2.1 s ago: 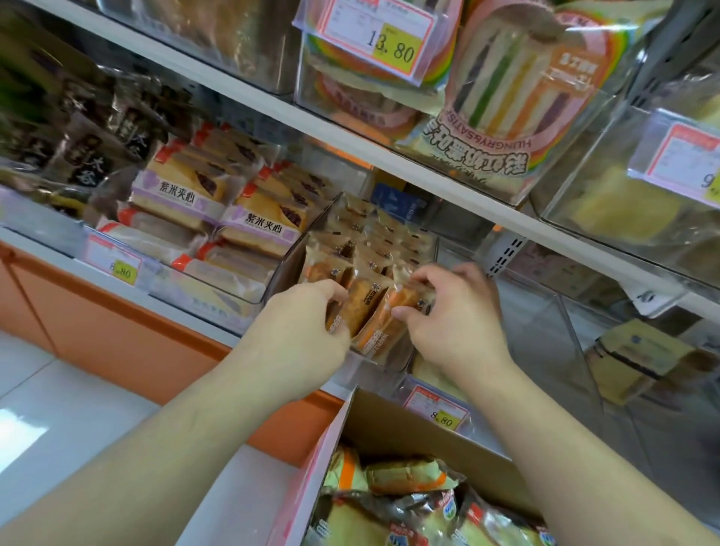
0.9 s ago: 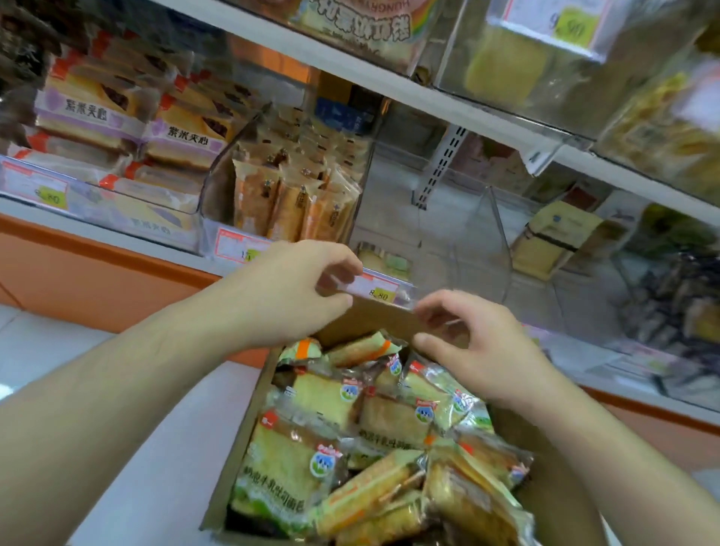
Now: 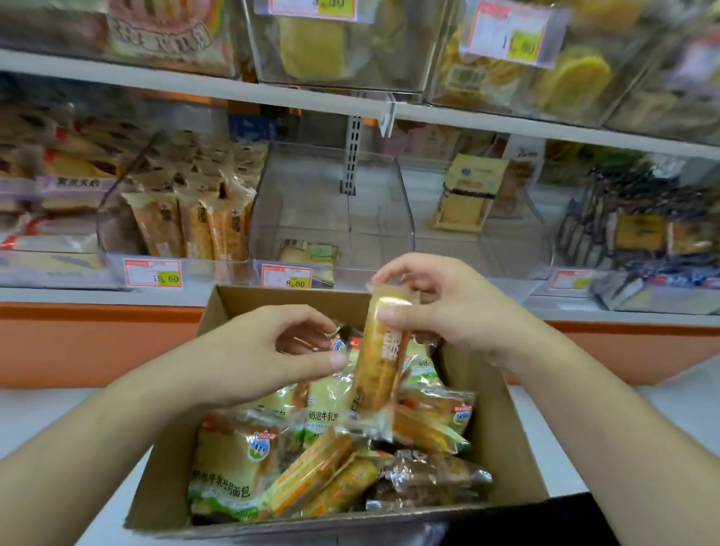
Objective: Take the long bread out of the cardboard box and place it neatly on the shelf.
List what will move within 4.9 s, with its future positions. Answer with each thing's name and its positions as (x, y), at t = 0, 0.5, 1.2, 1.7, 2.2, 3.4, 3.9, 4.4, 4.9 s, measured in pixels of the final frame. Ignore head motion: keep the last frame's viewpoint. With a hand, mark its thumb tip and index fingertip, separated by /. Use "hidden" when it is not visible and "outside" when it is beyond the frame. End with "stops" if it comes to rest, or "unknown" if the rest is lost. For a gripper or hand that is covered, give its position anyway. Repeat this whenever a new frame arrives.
long bread in clear orange wrapper: (380, 353) (306, 285) (174, 232) (160, 220) (176, 231) (182, 233) stops
long bread in clear orange wrapper: (307, 341) (307, 341) (307, 341) (307, 341) (307, 341) (304, 347) (295, 315) (265, 287) (292, 281)
left hand: (347, 360)/(343, 333) (271, 256)/(287, 250) (190, 258)/(206, 207) (151, 236)/(141, 176) (156, 249)/(155, 189) (253, 300)/(268, 265) (271, 324)/(277, 282) (276, 299)/(257, 269) (269, 308)/(282, 287)
right hand: (379, 316)/(376, 287) (335, 334)/(344, 310) (197, 239)/(184, 200) (179, 218)/(175, 197) (187, 230)/(188, 204) (317, 342)/(310, 329) (307, 286)/(311, 291) (331, 246)/(317, 221) (313, 246)/(317, 235)

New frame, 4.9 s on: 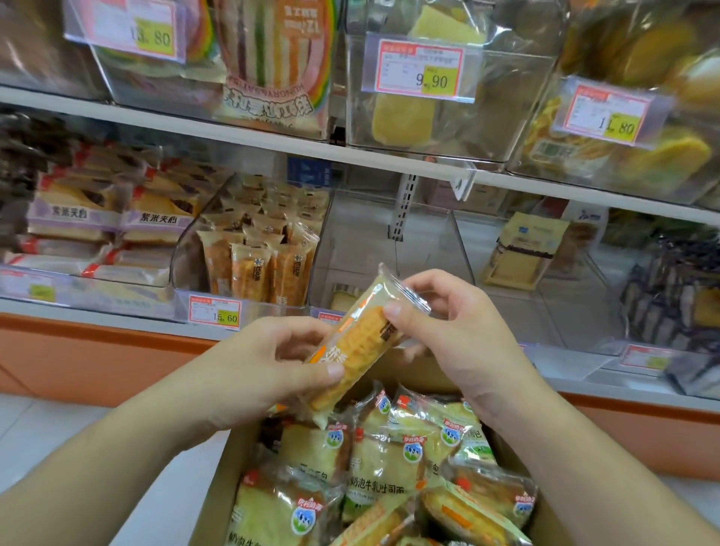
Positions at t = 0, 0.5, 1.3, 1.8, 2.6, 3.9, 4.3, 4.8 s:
long bread in clear orange wrapper: (360, 340) (245, 246) (223, 269) (227, 268) (218, 263) stops
long bread in clear orange wrapper: (286, 399) (286, 399) (286, 399) (286, 399) (286, 399) (349, 369) (297, 249) (280, 279)
left hand: (341, 372)/(354, 348) (211, 269)/(210, 233) (195, 277)/(191, 233) (195, 276)/(202, 226) (262, 397)/(282, 350) (346, 411)/(353, 382) (249, 295)/(245, 246) (253, 296)/(250, 225)
right hand: (390, 309)/(394, 298) (250, 242)/(257, 223) (215, 264)/(213, 246) (216, 269)/(213, 231) (318, 442)/(308, 396) (376, 337)/(371, 348) (301, 234)/(304, 212) (277, 270)/(277, 247)

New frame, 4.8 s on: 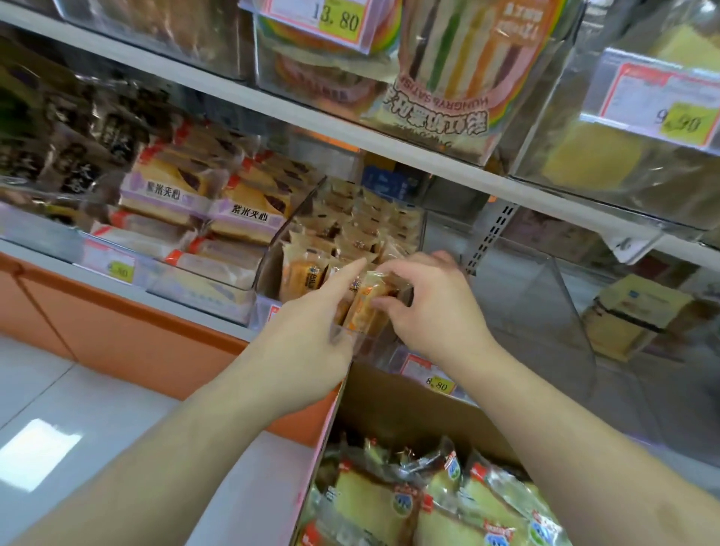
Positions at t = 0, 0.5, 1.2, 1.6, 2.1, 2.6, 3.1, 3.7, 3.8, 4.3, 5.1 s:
long bread in clear orange wrapper: (368, 304) (373, 316) stops
long bread in clear orange wrapper: outside outside outside outside (510, 541) (470, 418) (335, 276) (325, 282) (330, 283) (324, 285) (327, 295)
left hand: (352, 325)/(366, 245) (354, 337)/(372, 261) (409, 412)/(427, 367) outside/(480, 519) outside (473, 470)/(480, 419) (312, 307)/(330, 262) (329, 288)/(336, 232) (328, 286)/(332, 250) (318, 281)/(311, 259) (318, 298)/(323, 266)
right hand: (373, 296)/(376, 270) (373, 306)/(377, 285) (459, 512)/(451, 474) outside (558, 484)/(565, 497) (519, 445)/(529, 417) (341, 261)/(349, 247) (372, 293)/(345, 249) (373, 275)/(356, 243) (350, 262)/(349, 264) (368, 265)/(360, 254)

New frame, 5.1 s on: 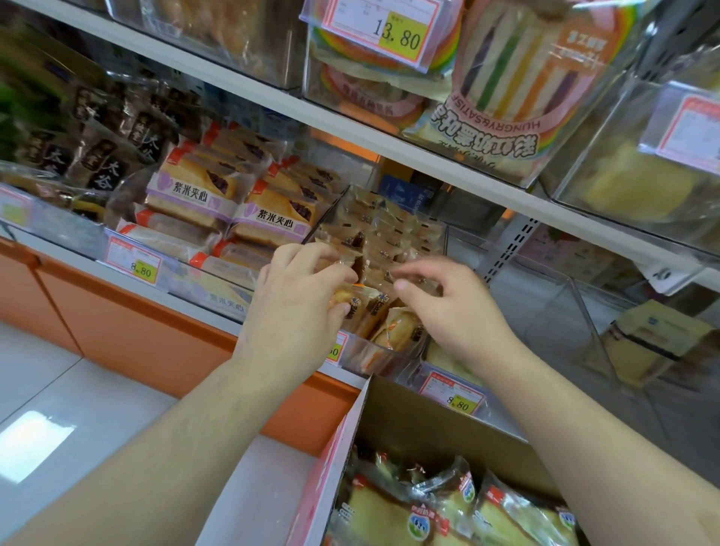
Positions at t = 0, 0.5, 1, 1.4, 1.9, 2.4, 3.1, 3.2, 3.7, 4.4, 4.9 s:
long bread in clear orange wrapper: (352, 307) (369, 321) (350, 313) stops
long bread in clear orange wrapper: outside outside outside outside outside (535, 466) (318, 242) (316, 242) (325, 264) (315, 286) (314, 291)
left hand: (343, 309)/(350, 278) (357, 313)/(373, 280) (556, 537)/(555, 491) outside outside (591, 441)/(550, 390) (320, 240)/(314, 207) (317, 241)/(309, 208) (321, 279)/(319, 242) (306, 273)/(315, 256) (302, 274)/(304, 263)
right hand: (396, 279)/(388, 267) (403, 325)/(410, 278) outside outside outside outside/(553, 499) (336, 302)/(334, 256) (345, 304)/(342, 265) (348, 274)/(355, 210) (314, 285)/(318, 256) (311, 283)/(312, 264)

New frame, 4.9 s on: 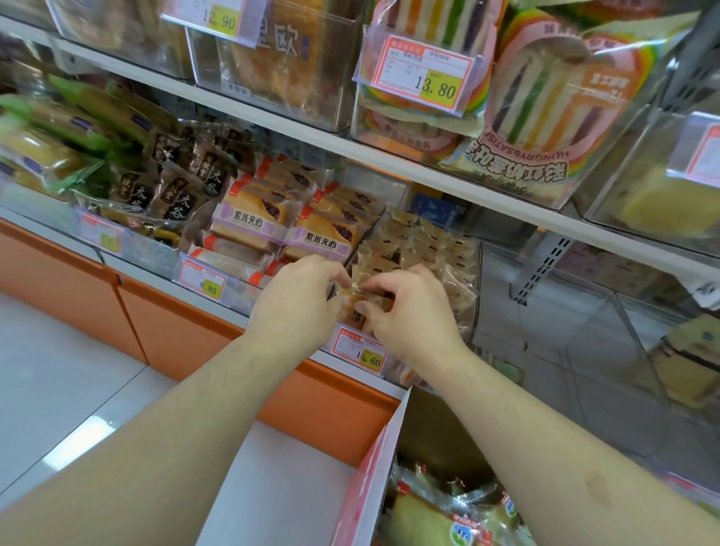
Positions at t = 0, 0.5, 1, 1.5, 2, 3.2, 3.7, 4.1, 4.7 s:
long bread in clear orange wrapper: (358, 306) (379, 319) (393, 321) (404, 331) (417, 344) stops
long bread in clear orange wrapper: outside outside outside outside outside (547, 506) (442, 299) (433, 310) (432, 315)
left hand: (348, 291)/(349, 281) (364, 301)/(374, 283) (390, 304)/(395, 277) (404, 316)/(416, 288) outside outside (428, 316)/(437, 278) (408, 328)/(431, 291) (406, 340)/(423, 308)
right hand: (355, 299)/(356, 281) (397, 315)/(393, 305) (410, 304)/(403, 304) (441, 332)/(439, 302) outside (632, 505)/(621, 452) (457, 293)/(473, 272) (438, 312)/(452, 290) (432, 317)/(455, 298)

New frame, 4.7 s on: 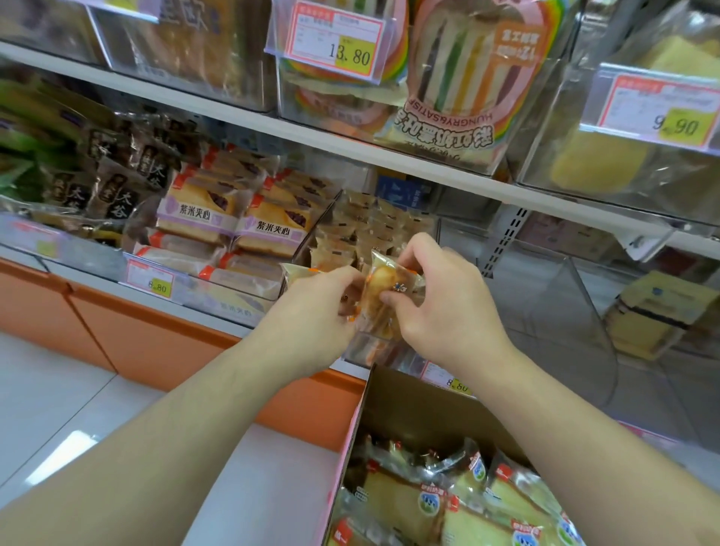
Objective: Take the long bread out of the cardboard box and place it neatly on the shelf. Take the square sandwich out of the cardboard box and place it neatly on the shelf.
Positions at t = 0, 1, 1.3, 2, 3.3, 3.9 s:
long bread in clear orange wrapper: (384, 293) (370, 303) (371, 308) stops
left hand: (359, 320)/(375, 286) (363, 299)/(370, 277) (363, 301)/(369, 280) (366, 308)/(366, 293) (361, 298)/(360, 251) (553, 491)/(553, 427)
right hand: (381, 294)/(400, 273) (376, 297)/(387, 287) (379, 306)/(382, 289) (373, 300)/(376, 297) (395, 304)/(394, 256) (552, 542)/(538, 489)

